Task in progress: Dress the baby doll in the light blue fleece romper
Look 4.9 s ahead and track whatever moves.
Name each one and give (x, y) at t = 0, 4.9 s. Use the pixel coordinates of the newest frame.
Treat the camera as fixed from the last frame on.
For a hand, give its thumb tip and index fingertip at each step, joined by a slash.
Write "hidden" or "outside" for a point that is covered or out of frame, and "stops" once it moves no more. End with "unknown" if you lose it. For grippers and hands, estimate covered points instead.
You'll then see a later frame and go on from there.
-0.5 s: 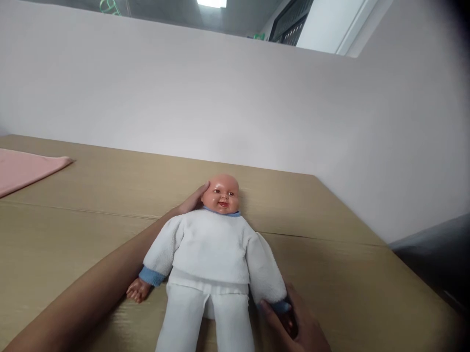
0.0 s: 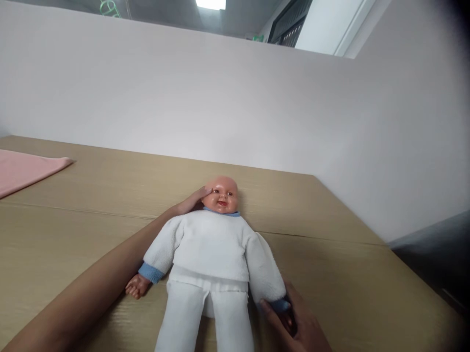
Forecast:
left hand: (213, 188)/(226, 196) outside

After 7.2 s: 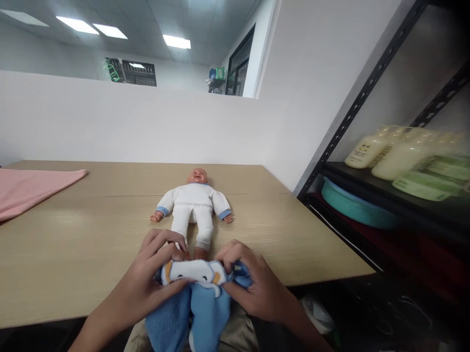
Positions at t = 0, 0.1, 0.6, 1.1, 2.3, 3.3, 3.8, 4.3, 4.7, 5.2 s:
light blue fleece romper: (191, 301) (192, 298) (183, 293) (190, 292) (195, 278) (189, 267) (190, 270) (190, 272) (193, 260) (193, 239)
left hand: (187, 268)/(183, 265) (186, 263)/(180, 259) (190, 281)/(188, 263) (162, 312)/(171, 289) (170, 278)/(183, 276) (176, 249)/(172, 246) (175, 262)/(171, 257) (171, 269)/(171, 253) (169, 255)/(173, 247) (176, 237)/(180, 226)
right hand: (222, 277)/(226, 276) (219, 274)/(220, 270) (200, 261)/(199, 255) (201, 272)/(187, 258) (203, 276)/(188, 269) (174, 252)/(169, 247) (183, 262)/(180, 259) (190, 265)/(180, 247) (192, 251)/(189, 246) (187, 241)/(182, 223)

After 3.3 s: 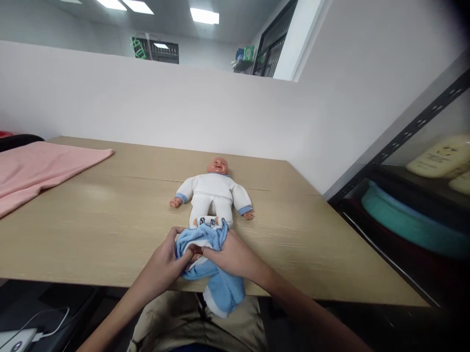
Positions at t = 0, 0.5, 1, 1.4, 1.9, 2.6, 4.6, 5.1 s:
light blue fleece romper: (209, 262) (208, 263) (207, 265) (211, 254) (213, 233) (220, 239) (221, 230) (224, 226)
left hand: (196, 241)/(191, 236) (193, 252)/(189, 246) (188, 258)/(189, 242) (188, 245)/(191, 237) (196, 229)/(199, 216) (218, 220)/(220, 208) (207, 226)/(217, 226) (222, 220)/(224, 225)
right hand: (196, 245)/(190, 239) (202, 254)/(199, 251) (208, 259)/(199, 238) (211, 245)/(208, 240) (207, 234)/(202, 214) (228, 226)/(216, 209) (239, 221)/(226, 225) (244, 241)/(231, 247)

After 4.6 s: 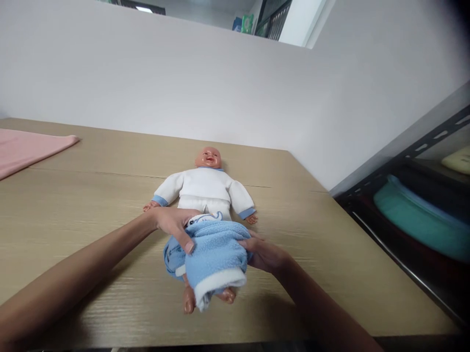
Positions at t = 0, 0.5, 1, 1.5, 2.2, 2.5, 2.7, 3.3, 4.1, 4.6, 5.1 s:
light blue fleece romper: (210, 254) (214, 251) (218, 262) (217, 268) (213, 267) (211, 266) (216, 268) (217, 282) (221, 278) (218, 272) (214, 263)
left hand: (188, 256)/(206, 244) (211, 243)/(215, 242) (217, 272)/(218, 257) (215, 263)/(214, 257) (201, 292)/(212, 275) (190, 291)/(208, 270) (211, 292)/(215, 277) (200, 291)/(211, 271) (218, 279)/(221, 253) (218, 275)/(225, 243) (213, 270)/(219, 251)
right hand: (235, 243)/(217, 241) (245, 294)/(224, 284) (228, 261)/(230, 240) (230, 255)/(227, 241) (229, 265)/(223, 250) (225, 266)/(220, 251) (226, 267)/(224, 252) (233, 298)/(245, 277) (245, 282)/(247, 266) (241, 276)/(248, 251) (237, 268)/(239, 257)

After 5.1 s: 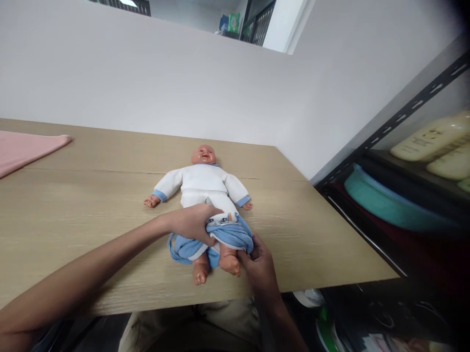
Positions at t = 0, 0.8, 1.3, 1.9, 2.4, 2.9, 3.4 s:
light blue fleece romper: (215, 241) (214, 239) (212, 231) (208, 216) (207, 210) (211, 220) (212, 218)
left hand: (215, 244)/(220, 230) (228, 221)/(219, 222) (190, 220)/(189, 217) (187, 194)/(180, 201) (191, 185)/(184, 192) (189, 193)/(185, 199) (195, 191)/(190, 193)
right hand: (235, 243)/(236, 236) (234, 224)/(239, 226) (229, 215)/(230, 216) (220, 193)/(223, 198) (219, 183)/(222, 190) unknown

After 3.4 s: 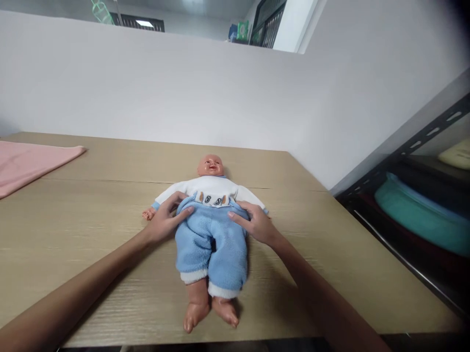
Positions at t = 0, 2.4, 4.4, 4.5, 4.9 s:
light blue fleece romper: (212, 236) (211, 224) (206, 229) stops
left hand: (194, 205)/(190, 206) (185, 203)/(190, 202) unknown
right hand: (227, 211)/(229, 213) (237, 206)/(224, 202) (234, 201)/(228, 198) (233, 200)/(230, 195) (233, 197)/(232, 193)

